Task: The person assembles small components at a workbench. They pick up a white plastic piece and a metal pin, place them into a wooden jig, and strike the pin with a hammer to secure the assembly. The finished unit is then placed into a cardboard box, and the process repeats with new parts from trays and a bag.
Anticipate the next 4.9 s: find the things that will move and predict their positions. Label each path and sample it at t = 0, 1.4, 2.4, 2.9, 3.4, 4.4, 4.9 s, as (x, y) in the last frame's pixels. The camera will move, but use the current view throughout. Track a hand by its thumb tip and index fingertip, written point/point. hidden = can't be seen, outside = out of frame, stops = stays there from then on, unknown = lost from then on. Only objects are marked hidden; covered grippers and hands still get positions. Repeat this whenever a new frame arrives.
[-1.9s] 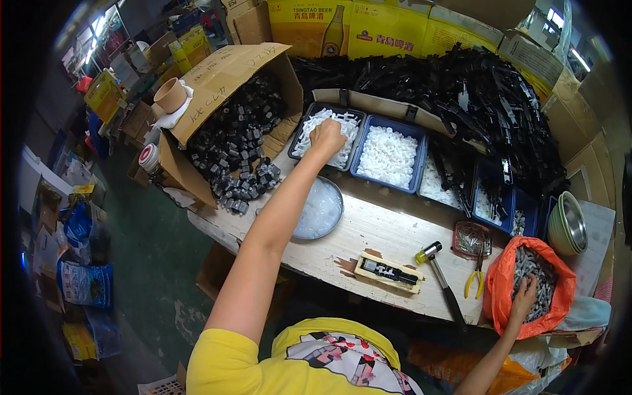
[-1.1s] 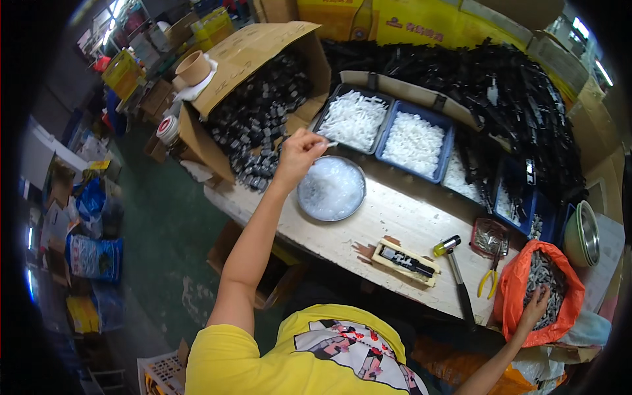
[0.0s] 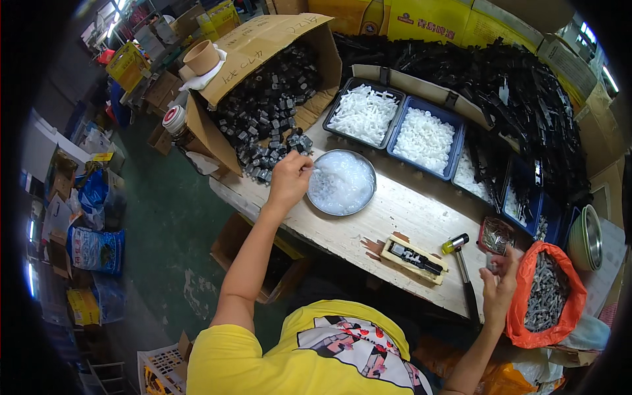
black plastic cover strip: hidden hidden hidden hidden hidden (501, 204) (414, 250)
white plastic rod piece: (314, 169) (414, 250) (417, 257) (419, 259) (418, 259) (418, 261) hidden
grey plastic sleeve: (497, 267) (420, 255) (431, 265) (428, 266) (428, 265) (432, 268) hidden
left hand: (308, 171)/(310, 167) (403, 253)/(409, 250) (411, 265)/(418, 248) (408, 265)/(411, 263) (408, 264)/(413, 262) (406, 266)/(412, 255) (386, 260)/(389, 241)
right hand: (485, 272)/(504, 247) (423, 266)/(423, 255) (435, 275)/(436, 265) (440, 278)/(438, 267) (437, 284)/(435, 272) (496, 215)/(501, 205) (411, 266)/(417, 253)

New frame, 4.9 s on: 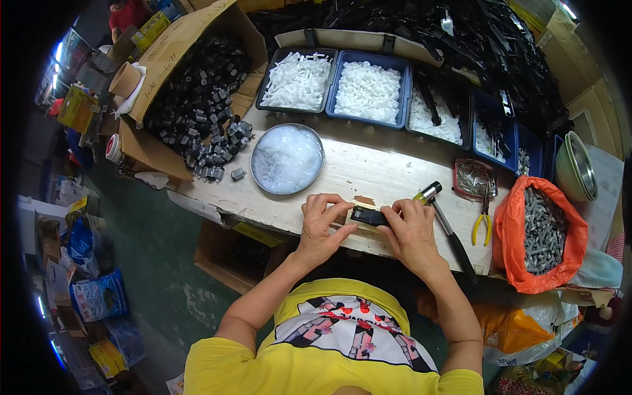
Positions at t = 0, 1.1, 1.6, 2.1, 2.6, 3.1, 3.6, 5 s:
yellow-faced mallet with black handle: (445, 226) (444, 242) (417, 240) (401, 213) (400, 221) (444, 209) (447, 221) (447, 221)
yellow-handled pliers: (484, 217) (484, 217) (484, 217) (484, 217) (484, 217) (484, 217) (486, 215) (418, 225)
long black plastic housing: (370, 220) (370, 220) (370, 220) (370, 220) (370, 220) (398, 227) (359, 224) (269, 254)
black plastic cover strip: (369, 215) (390, 221) (390, 221) (390, 221) (390, 221) (417, 223) (370, 223) (257, 256)
left hand: (354, 229)/(352, 208) (358, 226)/(387, 225) (360, 226)/(387, 223) (359, 224)/(371, 190) (345, 235)/(340, 191) (383, 231)/(404, 208) (371, 199)/(374, 183) (275, 254)/(270, 240)
right hand: (383, 229)/(386, 214) (438, 248)/(440, 232) (419, 249)/(424, 244) (407, 217)/(411, 217) (384, 212)/(391, 213) (444, 218)/(446, 207) (477, 217)/(482, 222) (415, 233)/(423, 228)

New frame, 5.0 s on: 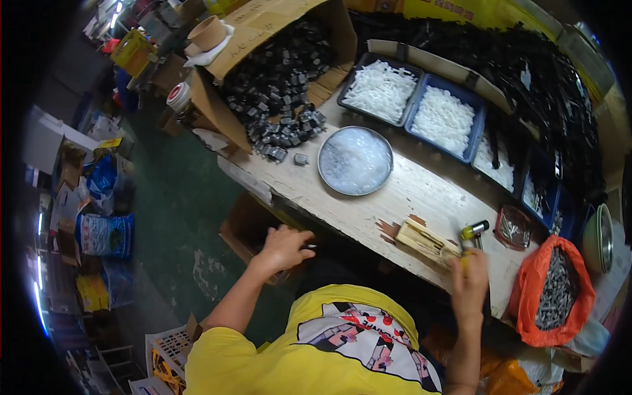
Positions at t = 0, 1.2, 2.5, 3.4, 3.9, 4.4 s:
yellow-handled pliers: (464, 255) hidden (520, 260) stops
long black plastic housing: (494, 148) (500, 146) (423, 237) (436, 245) stops
small grey motor: (300, 159) (323, 183) (412, 231) stops
small white plastic gear: hidden hidden hidden hidden (457, 139) (439, 236)
left hand: (314, 248)/(312, 233) (323, 196)/(324, 180) (409, 230)/(409, 224) (440, 134)/(436, 127) (455, 141)/(457, 139) (438, 239)/(444, 231)
right hand: (454, 262)/(461, 259) (496, 142)/(496, 144) (430, 259)/(427, 249) (508, 224)/(511, 223) (505, 222)/(506, 222) (457, 247)/(454, 235)

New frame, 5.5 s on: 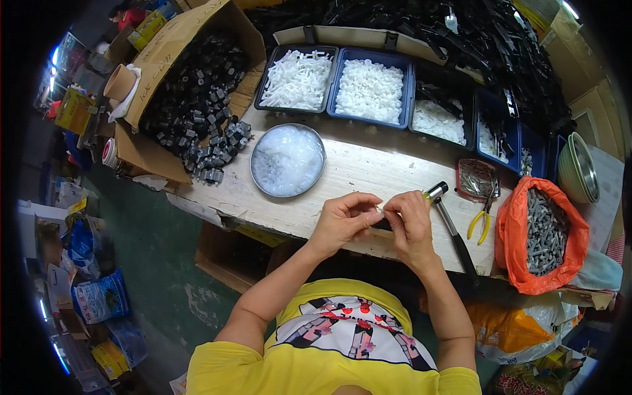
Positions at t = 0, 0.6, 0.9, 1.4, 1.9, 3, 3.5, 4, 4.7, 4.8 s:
small white plastic gear: hidden hidden hidden hidden (424, 193) (394, 207) (383, 222) hidden hidden hidden
left hand: (377, 217)/(379, 204) (374, 219)/(376, 208) (417, 165)/(411, 163) (426, 117)/(429, 117) (422, 195)/(422, 188) (388, 211)/(391, 205) (374, 226)/(380, 208) (378, 229)/(378, 217) (481, 147)/(480, 144) (482, 147)/(480, 145)
right hand: (386, 213)/(388, 210) (390, 221)/(386, 215) (470, 180)/(472, 176) (469, 179)/(470, 178) (440, 195)/(440, 191) (404, 212)/(404, 206) (395, 228)/(394, 223) (416, 217)/(415, 210) (468, 183)/(466, 177) (472, 181)/(469, 174)

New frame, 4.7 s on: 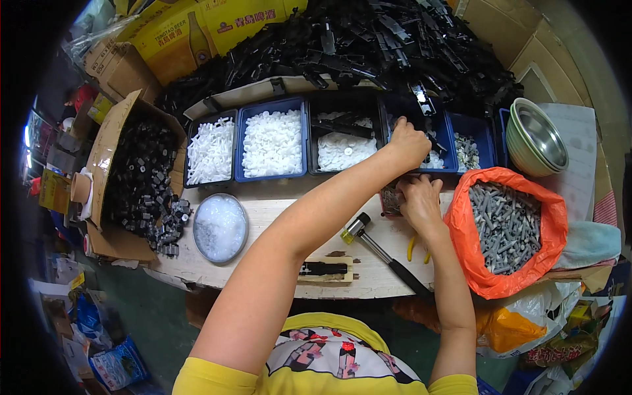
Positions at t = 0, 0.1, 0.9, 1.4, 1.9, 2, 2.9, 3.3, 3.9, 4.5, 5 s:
small white plastic gear: hidden hidden hidden hidden (329, 259) (325, 263) (310, 261) (312, 263) hidden hidden hidden
left hand: (413, 154)/(412, 151) (413, 154)/(412, 151) (406, 160)/(409, 155) (400, 154)/(398, 149) (330, 263)/(335, 255) (323, 268)/(329, 259) (303, 263)/(309, 256) (307, 270)/(305, 265) (312, 271)/(310, 269) (320, 271)/(318, 261) (227, 160)/(220, 154)
right hand: (405, 197)/(401, 192) (408, 195)/(403, 188) (415, 195)/(413, 192) (418, 201)/(415, 197) (345, 246)/(341, 242) (334, 250)/(330, 247) (319, 269)/(317, 264) (324, 268)/(322, 266) (327, 270)/(330, 267) (497, 217)/(500, 209) (510, 227)/(517, 214)

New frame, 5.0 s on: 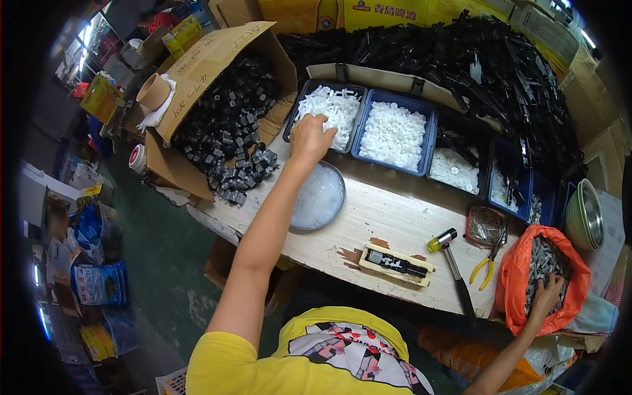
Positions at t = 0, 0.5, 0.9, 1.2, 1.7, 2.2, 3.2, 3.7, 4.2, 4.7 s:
white plastic rod piece: hidden hidden (325, 96) (328, 109) (298, 147) (287, 181) (383, 244) (397, 257) (402, 264) (401, 263)
grey plastic sleeve: hidden hidden hidden hidden hidden (521, 260) (398, 255) (413, 266) stops
left hand: (335, 132)/(327, 123) (329, 123)/(334, 119) (327, 105)/(332, 96) (332, 113)/(330, 111) (289, 151)/(289, 145) (282, 180)/(283, 177) (374, 238)/(378, 235) (393, 250)/(396, 245) (392, 267)/(398, 253) (390, 269)/(396, 264)
right hand: (541, 284)/(550, 275) (552, 277)/(553, 276) (554, 279)/(554, 279) (552, 278)/(552, 277) (558, 281)/(558, 278) (514, 262)/(516, 257) (402, 265)/(412, 264) (420, 274)/(424, 269) stops

